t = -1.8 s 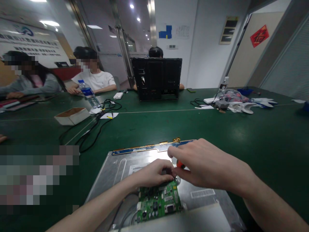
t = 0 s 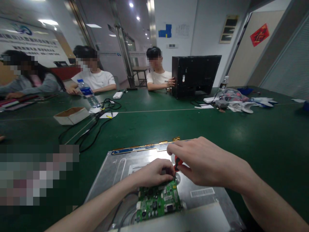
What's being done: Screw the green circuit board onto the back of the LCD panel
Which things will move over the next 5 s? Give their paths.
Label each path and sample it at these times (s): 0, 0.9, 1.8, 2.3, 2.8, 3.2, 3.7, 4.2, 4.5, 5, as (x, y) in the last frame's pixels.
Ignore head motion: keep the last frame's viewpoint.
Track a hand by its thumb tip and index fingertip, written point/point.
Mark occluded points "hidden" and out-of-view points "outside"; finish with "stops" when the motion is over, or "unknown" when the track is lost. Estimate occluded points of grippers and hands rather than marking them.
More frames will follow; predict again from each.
right hand: (180, 166)/(177, 162) (177, 164)/(175, 160) (176, 163)/(176, 161) (178, 163)/(176, 162) (175, 161)/(176, 159) (175, 160)/(177, 159) (175, 160)/(176, 159) (177, 162)/(174, 158) (178, 164)/(175, 159) (175, 163)/(174, 158)

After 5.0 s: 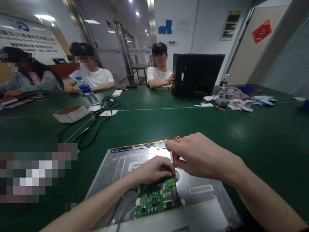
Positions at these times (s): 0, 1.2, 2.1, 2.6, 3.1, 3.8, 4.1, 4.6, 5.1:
left hand: (172, 177)/(174, 177) (174, 176)/(175, 176) (174, 176)/(174, 177) (173, 176)/(173, 177) (173, 175)/(173, 178) (174, 177)/(175, 178) (173, 177)/(173, 178) (172, 177)/(173, 176) (173, 169)/(173, 170)

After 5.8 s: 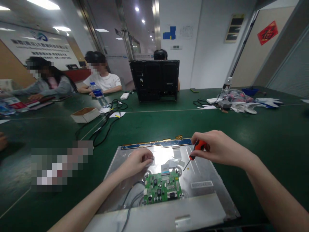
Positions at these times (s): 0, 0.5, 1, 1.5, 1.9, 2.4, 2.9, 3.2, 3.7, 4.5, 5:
orange and black screwdriver: (193, 155) (210, 158) (217, 178) (216, 178) (201, 172) (195, 161) (192, 178) (189, 178) (189, 179) (189, 181) (191, 186)
left hand: (152, 161)/(152, 161) (152, 174)/(154, 178) (177, 194)/(182, 199) (173, 199)/(180, 201) (182, 216)/(186, 208) (187, 216)/(188, 204) (184, 214)/(185, 200) (183, 213)/(185, 202) (183, 215)/(185, 202) (184, 216)/(185, 204) (182, 213)/(182, 200)
right hand: (193, 154)/(193, 148) (214, 152)/(216, 156) (222, 171)/(222, 176) (221, 171)/(223, 171) (199, 158)/(204, 162) (189, 146)/(193, 150) (190, 163)/(193, 167) (187, 164)/(189, 166) (187, 165)/(190, 169) (188, 167)/(190, 170) (190, 176)/(191, 172)

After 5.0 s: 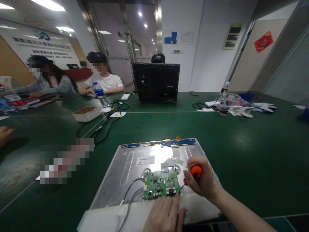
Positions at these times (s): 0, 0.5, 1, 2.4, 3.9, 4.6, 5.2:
orange and black screwdriver: (189, 179) (190, 180) (191, 181) (187, 176) (181, 175) (183, 175) (185, 174)
right hand: (188, 170)/(189, 166) (188, 173)/(189, 170) (191, 179)/(190, 172) (187, 177)/(184, 168) (180, 180)/(176, 166) (182, 177)/(179, 165) (178, 179)/(181, 164)

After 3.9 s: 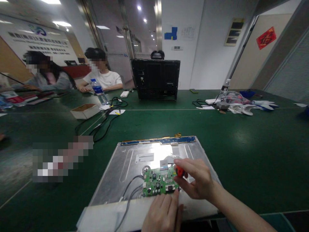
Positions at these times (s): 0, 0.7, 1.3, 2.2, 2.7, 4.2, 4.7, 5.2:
right hand: (179, 178)/(174, 164) (181, 175)/(178, 163) (177, 177)/(180, 162) (181, 177)/(180, 163) (182, 174)/(182, 163) (182, 181)/(179, 163) (179, 175)/(179, 164) (183, 174)/(178, 160)

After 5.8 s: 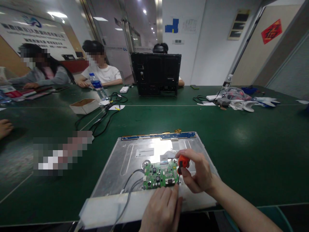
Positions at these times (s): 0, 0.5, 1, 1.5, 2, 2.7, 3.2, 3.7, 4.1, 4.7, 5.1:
right hand: (184, 170)/(180, 155) (185, 171)/(177, 154) (182, 172)/(176, 156) (182, 173)/(177, 157) (183, 180)/(178, 159) (185, 170)/(178, 156) (186, 171)/(177, 157) (187, 171)/(176, 156) (180, 177)/(178, 160) (181, 176)/(177, 158) (184, 168)/(178, 157)

